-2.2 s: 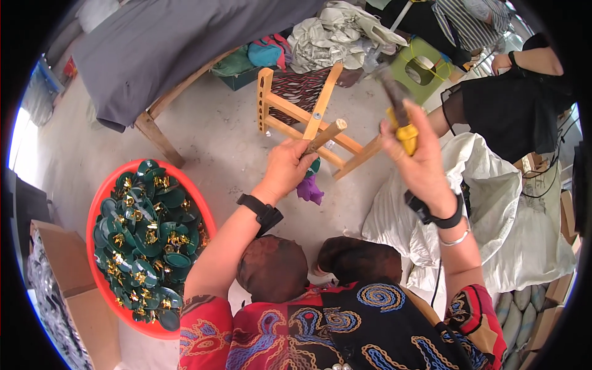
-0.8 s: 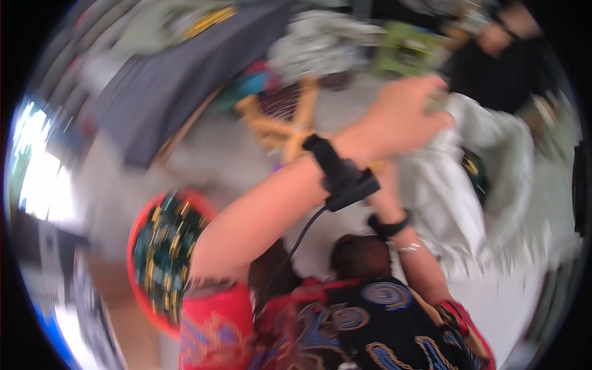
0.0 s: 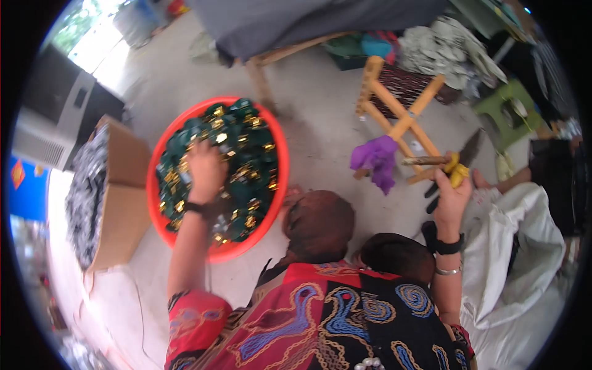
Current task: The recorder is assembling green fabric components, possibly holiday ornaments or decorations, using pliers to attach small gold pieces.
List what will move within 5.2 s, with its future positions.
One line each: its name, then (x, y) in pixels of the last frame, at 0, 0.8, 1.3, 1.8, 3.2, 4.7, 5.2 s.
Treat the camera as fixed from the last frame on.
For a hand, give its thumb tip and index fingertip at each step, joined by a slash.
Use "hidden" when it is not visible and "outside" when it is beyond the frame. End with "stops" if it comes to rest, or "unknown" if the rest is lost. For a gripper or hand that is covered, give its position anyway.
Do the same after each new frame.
yellow-handled pliers: (456, 168) (433, 141) (435, 147) (453, 139) (440, 165) (426, 141) (420, 150)
wooden stick: (427, 161) (412, 128) (411, 136) (407, 134) (420, 166) (414, 130) (410, 135)
green disc with gold fitting: hidden hidden hidden hidden (231, 140) (390, 148) (393, 149)
left hand: (220, 161)/(216, 152) (391, 154)/(393, 139) (396, 153)/(398, 143) (391, 149)/(395, 141) (245, 147)/(241, 135) (378, 162)/(382, 154) (394, 151)/(396, 136)
right hand: (439, 172)/(447, 155) (416, 151)/(422, 128) (430, 159)/(435, 128) (447, 160)/(450, 129) (426, 178)/(431, 163) (416, 153)/(421, 132) (413, 159)/(415, 137)

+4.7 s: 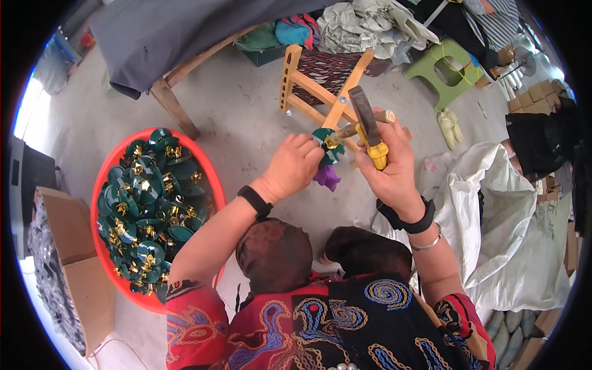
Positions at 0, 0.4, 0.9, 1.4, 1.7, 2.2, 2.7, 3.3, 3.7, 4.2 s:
yellow-handled pliers: (372, 139) (366, 149) (521, 131) (349, 147) (426, 133) (431, 162) (391, 145) (398, 144) (411, 137) (360, 142)
wooden stick: (354, 129) (351, 134) (349, 131) (348, 127) (401, 141) (403, 162) (358, 153) (363, 149) (364, 126) (343, 128)
green disc with gold fitting: (327, 146) (332, 147) (333, 157) (331, 156) (362, 136) hidden hidden hidden hidden hidden
green disc with gold fitting: hidden hidden hidden hidden hidden hidden (181, 206) (195, 169) (321, 143) (331, 145)
left hand: (317, 165)/(320, 156) (333, 149)/(331, 132) (337, 149)/(332, 141) (332, 147)/(329, 138) (372, 136)/(359, 132) (413, 103)/(410, 77) (188, 215)/(184, 209) (188, 169)/(186, 169) (312, 133)/(310, 139) (335, 135)/(334, 124)
right hand: (361, 155)/(364, 130) (359, 160)/(357, 136) (472, 118)/(496, 98) (353, 163)/(346, 135) (406, 147)/(411, 134) (411, 169)/(413, 162) (373, 161)/(374, 139) (377, 160)/(380, 136) (382, 154)/(390, 116) (354, 154)/(352, 129)

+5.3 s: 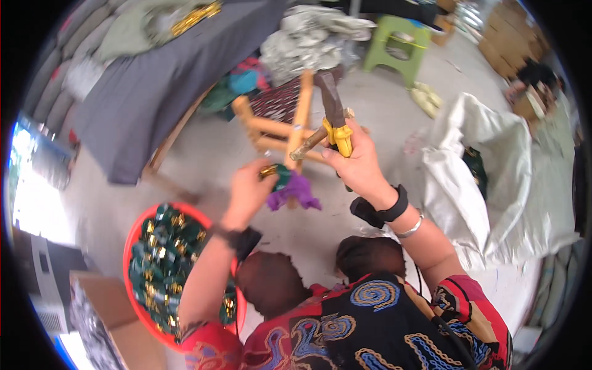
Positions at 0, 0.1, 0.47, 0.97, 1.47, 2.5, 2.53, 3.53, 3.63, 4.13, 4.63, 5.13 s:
yellow-handled pliers: (338, 129) (363, 131) (368, 112) (380, 55) (357, 134) (466, 62) (456, 64) (387, 134) (377, 120) (382, 126) (370, 118) (318, 156)
wooden stick: (314, 140) (342, 143) (327, 122) (273, 58) (238, 204) (430, 36) (416, 39) (346, 146) (345, 145) (342, 137) (324, 134) (286, 156)
green disc with gold fitting: (278, 176) (281, 169) (494, 152) hidden hidden hidden hidden hidden hidden hidden hidden hidden
green disc with gold fitting: hidden hidden hidden hidden hidden hidden hidden hidden hidden (182, 309) (223, 216) (290, 180)
left hand: (271, 177)/(268, 161) (278, 166)/(276, 156) (468, 62)/(442, 46) (142, 93)/(165, 88) (148, 120)/(158, 121) (446, 249)/(449, 211) (430, 258)/(431, 210) unknown
right hand: (327, 152)/(325, 131) (350, 151)/(353, 133) (353, 172)/(357, 157) (346, 87)/(338, 38) (335, 192)/(295, 117) (459, 52)/(454, 45) (450, 56)/(445, 48) (375, 143)/(374, 124) (371, 126)/(368, 113) (370, 136)/(367, 116) (360, 130)/(356, 110) (306, 173)/(301, 146)

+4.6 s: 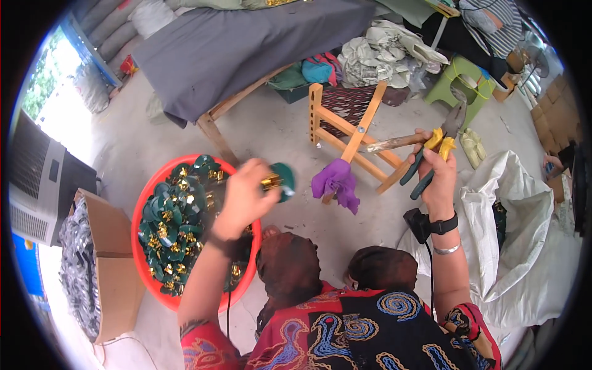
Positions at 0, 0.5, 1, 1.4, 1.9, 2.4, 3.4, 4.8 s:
yellow-handled pliers: (440, 143) (393, 158) (357, 174) (498, 106) (349, 162) (412, 182) (383, 173) (411, 155)
wooden stick: (398, 142) (364, 148) (357, 155) (354, 157) (349, 146) (354, 159) (362, 184) (378, 148)
green disc with gold fitting: (278, 182) (348, 174) (343, 183) (345, 176) (419, 174) (504, 174) hidden hidden
left hand: (276, 189)/(270, 178) (342, 174)/(341, 165) (347, 174)/(348, 159) (349, 174)/(350, 162) (339, 174)/(339, 164) (505, 175)/(496, 150) (170, 228)/(165, 220) (341, 174)/(340, 165)
right hand: (430, 150)/(430, 132) (378, 169)/(380, 144) (358, 185)/(351, 159) (443, 121)/(455, 82) (349, 178)/(347, 151) (400, 190)/(406, 177) (370, 189)/(374, 172) (392, 167)/(396, 138)

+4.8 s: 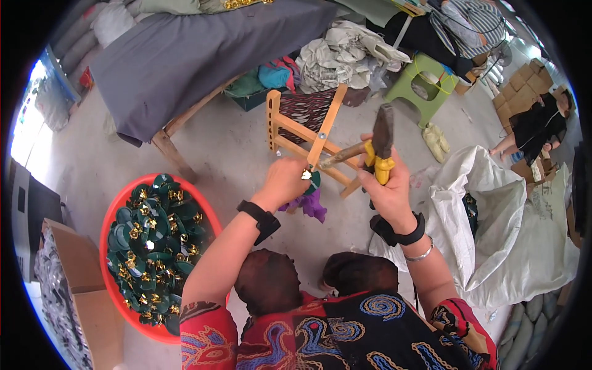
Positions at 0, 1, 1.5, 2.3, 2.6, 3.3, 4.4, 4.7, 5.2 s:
yellow-handled pliers: (381, 159) (304, 168) (426, 102) (329, 144) (377, 161) (324, 184) (326, 195) (327, 198) (307, 189)
wooden stick: (346, 154) (307, 148) (316, 156) (305, 168) (361, 149) hidden hidden hidden hidden
green disc with gold fitting: (310, 179) (312, 178) (313, 178) (367, 150) (403, 132) hidden hidden hidden hidden
left hand: (306, 181)/(305, 172) (302, 179)/(301, 171) (313, 175)/(306, 171) (293, 176)/(292, 164) (404, 136)/(405, 126) unknown
right hand: (362, 173)/(364, 143) (313, 183)/(302, 153) (407, 127)/(418, 88) (327, 168)/(334, 144) (362, 174)/(373, 163) (318, 193)/(323, 173) (309, 180)/(314, 167) (220, 228)/(219, 208) (306, 201)/(306, 180)

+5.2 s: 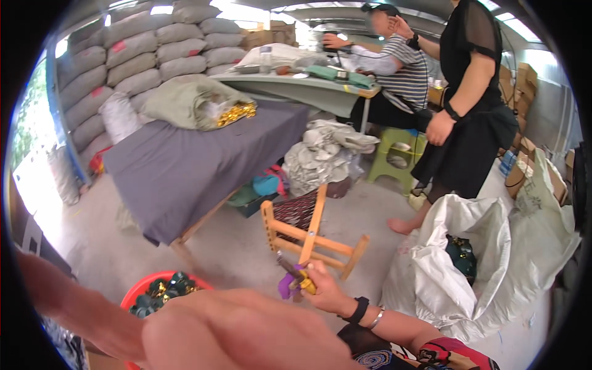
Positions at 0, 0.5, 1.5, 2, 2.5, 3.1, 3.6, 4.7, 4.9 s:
yellow-handled pliers: (302, 279) (315, 280) (313, 271) (311, 265) (309, 258) (354, 289) (414, 168) (371, 252) (354, 253)
wooden stick: hidden hidden hidden hidden hidden (291, 301) (383, 156) (331, 242) (315, 264)
right hand: (302, 289)/(301, 273) (309, 286)/(305, 270) (310, 286)/(309, 270) (319, 274)/(309, 261) (323, 281)/(310, 268) (334, 320)/(323, 283) (411, 159)/(411, 158) (359, 261)/(359, 255) (341, 263)/(340, 254)

